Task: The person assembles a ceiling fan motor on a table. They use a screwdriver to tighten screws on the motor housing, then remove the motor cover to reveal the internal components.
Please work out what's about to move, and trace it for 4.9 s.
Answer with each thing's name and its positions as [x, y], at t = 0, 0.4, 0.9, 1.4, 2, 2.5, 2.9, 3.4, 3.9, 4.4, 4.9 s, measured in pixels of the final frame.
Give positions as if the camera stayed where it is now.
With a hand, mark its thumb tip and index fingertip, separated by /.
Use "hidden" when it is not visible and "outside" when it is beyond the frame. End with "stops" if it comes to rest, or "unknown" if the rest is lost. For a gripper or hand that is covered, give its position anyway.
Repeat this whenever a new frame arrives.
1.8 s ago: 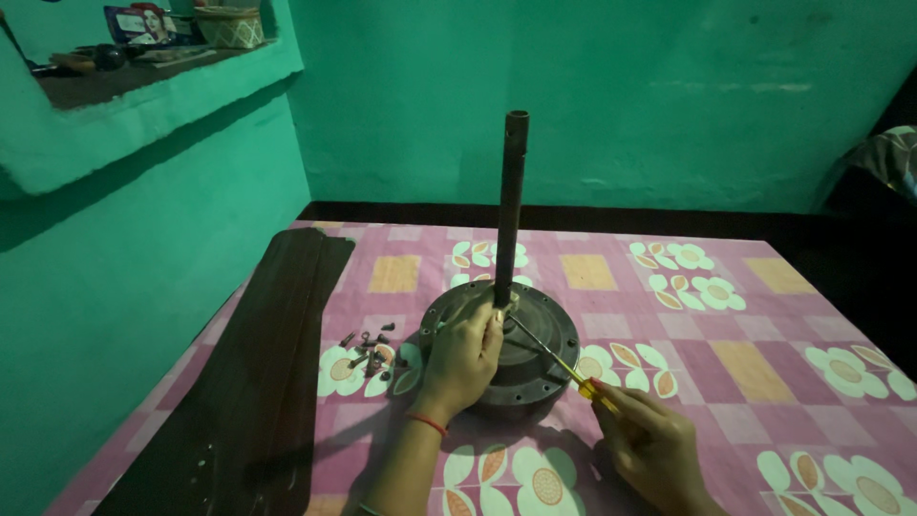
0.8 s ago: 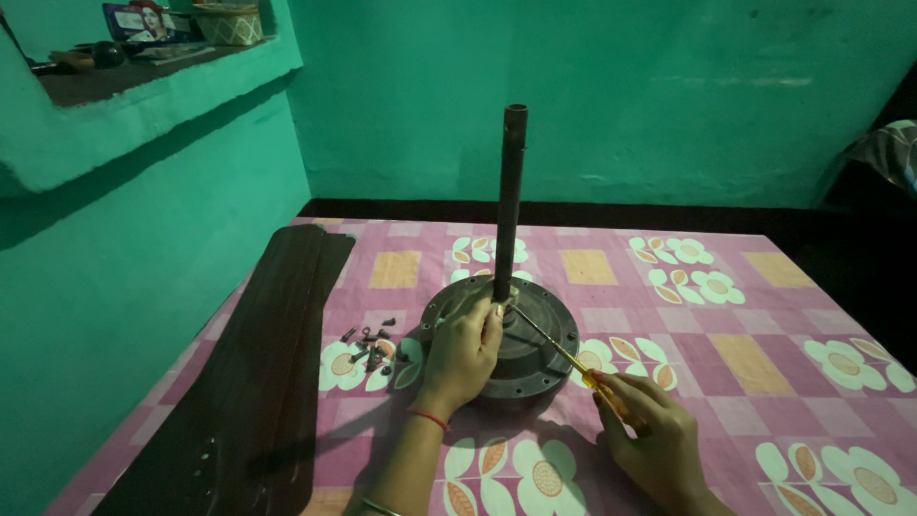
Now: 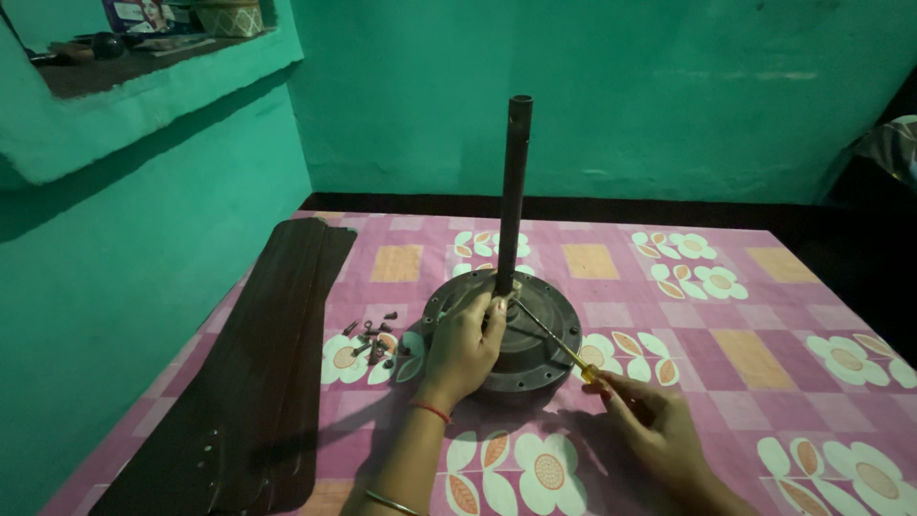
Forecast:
right hand: [606, 396]/[598, 369] [604, 399]/[604, 370] [601, 402]/[590, 381] [602, 393]/[602, 362] [608, 384]/[611, 361] [608, 397]/[609, 368] [607, 397]/[608, 366] [609, 394]/[606, 374] [611, 392]/[609, 374] [610, 398]/[593, 392] [604, 396]/[600, 380]

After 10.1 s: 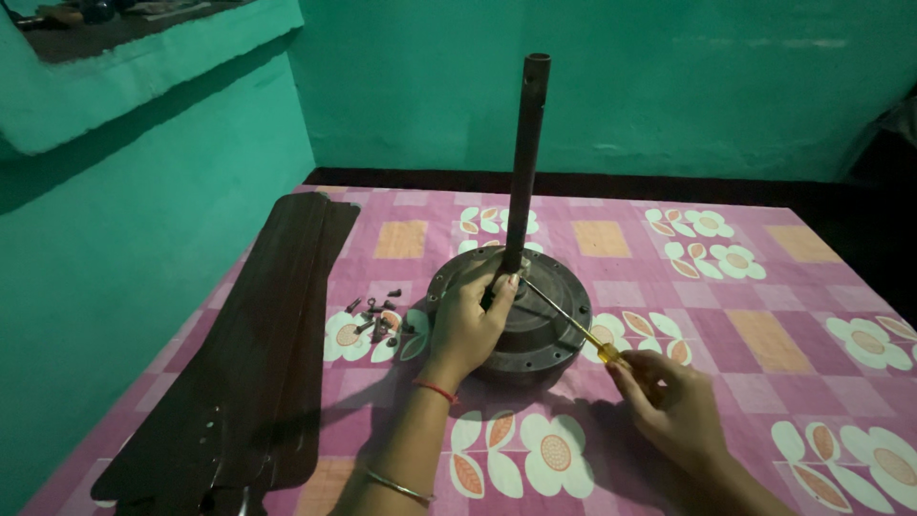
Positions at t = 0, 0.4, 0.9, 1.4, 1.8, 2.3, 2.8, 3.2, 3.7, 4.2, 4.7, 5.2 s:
right hand: [618, 373]/[617, 361] [622, 370]/[620, 347] [633, 366]/[629, 351] [630, 367]/[626, 351] [629, 364]/[621, 364] [632, 365]/[627, 346] stops

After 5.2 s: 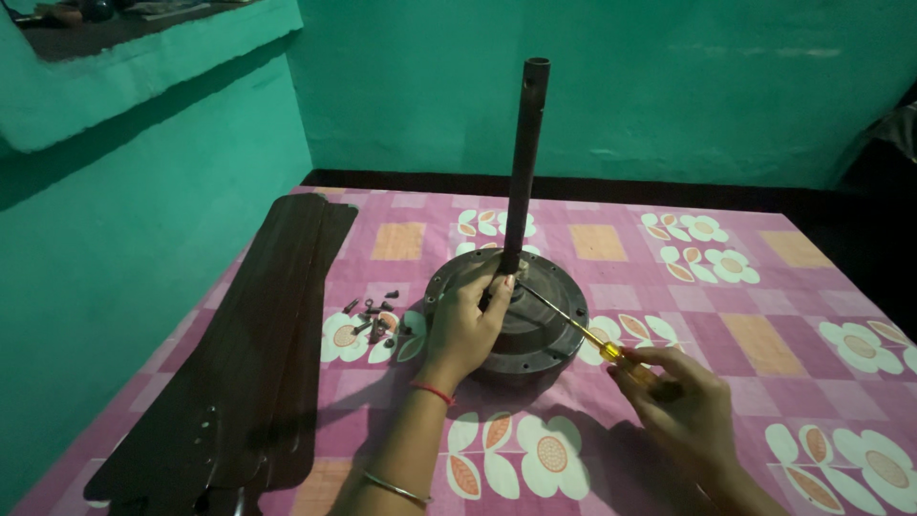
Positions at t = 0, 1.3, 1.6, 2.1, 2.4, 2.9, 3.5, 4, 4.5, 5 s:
yellow-handled screwdriver: [602, 347] [644, 322] [593, 268] [558, 263] [553, 276] [440, 311] [380, 279] [459, 291] [634, 299] [591, 312]
small off-white plastic connector bracket: [521, 268] [518, 265] [512, 277] [509, 284] [504, 283] [373, 292] [351, 311] [333, 327] stops
left hand: [510, 278]/[515, 261] [508, 279]/[510, 262] [514, 286]/[507, 268] [516, 294]/[502, 281] [508, 300]/[495, 275] [374, 280]/[365, 266] [346, 304]/[339, 289] [390, 290]/[392, 269] [449, 310]/[419, 294] [439, 283]/[436, 272]
right hand: [620, 376]/[626, 350] [629, 364]/[627, 342] [552, 309]/[570, 285] [529, 301]/[538, 281] [534, 315]/[540, 302] [451, 337]/[455, 315] [391, 291]/[395, 286] [455, 313]/[461, 306] [611, 305]/[598, 307] [590, 317]/[586, 339]

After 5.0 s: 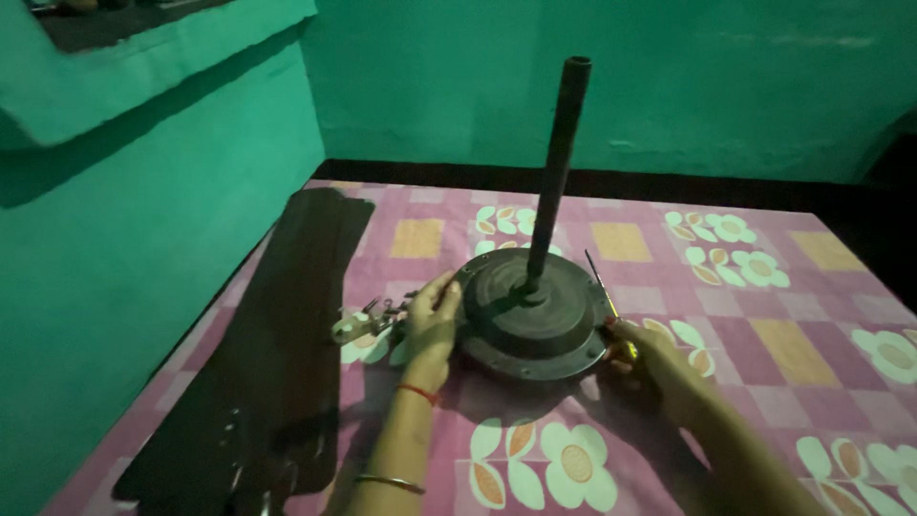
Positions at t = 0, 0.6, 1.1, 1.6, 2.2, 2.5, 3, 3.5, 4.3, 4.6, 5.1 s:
yellow-handled screwdriver: [615, 317] [620, 314] [620, 316] [652, 299] [537, 303] [495, 287] [507, 294] [509, 303] [563, 267] [552, 270] [559, 265]
left hand: [455, 284]/[452, 272] [453, 317]/[439, 303] [452, 296]/[443, 283] [459, 297]/[443, 272] [537, 300]/[505, 247] [522, 300]/[472, 219] [528, 317]/[530, 309] [529, 321]/[506, 231] [556, 312]/[569, 178] [580, 287]/[546, 176] [592, 247]/[578, 171]
right hand: [613, 322]/[609, 345] [604, 320]/[605, 339] [612, 326]/[597, 338] [638, 332]/[663, 289] [609, 359]/[597, 337] [545, 390]/[542, 363] [547, 388]/[550, 359] [548, 390]/[549, 362] [550, 380]/[553, 359] stops

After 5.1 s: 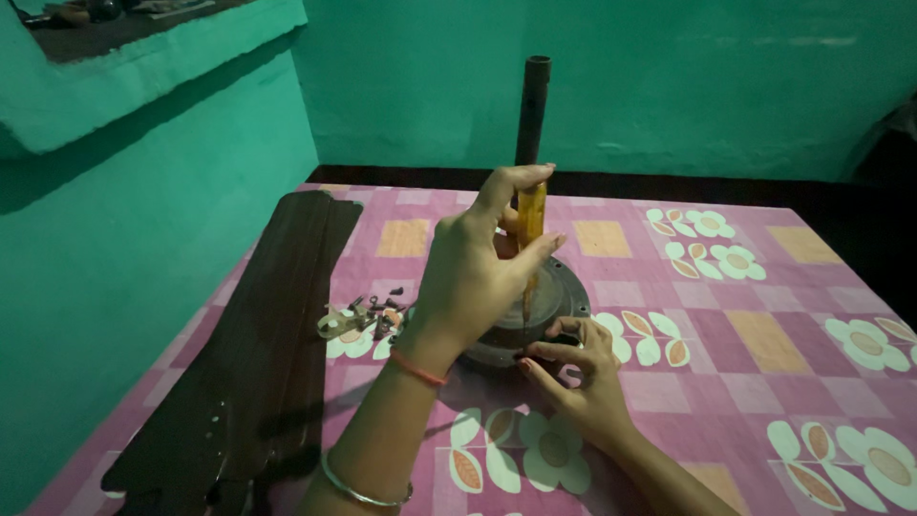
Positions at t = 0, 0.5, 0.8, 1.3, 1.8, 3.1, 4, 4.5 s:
yellow-handled screwdriver: [529, 255] [535, 250] [532, 247] [540, 254] [554, 251] [545, 245] [573, 236] [556, 231]
left hand: [559, 238]/[544, 167] [562, 229]/[557, 156] [559, 221]/[553, 159] [568, 226]/[560, 162] [570, 249]/[583, 170] [573, 242]/[566, 162] [596, 248]/[592, 170] [577, 241]/[571, 166]

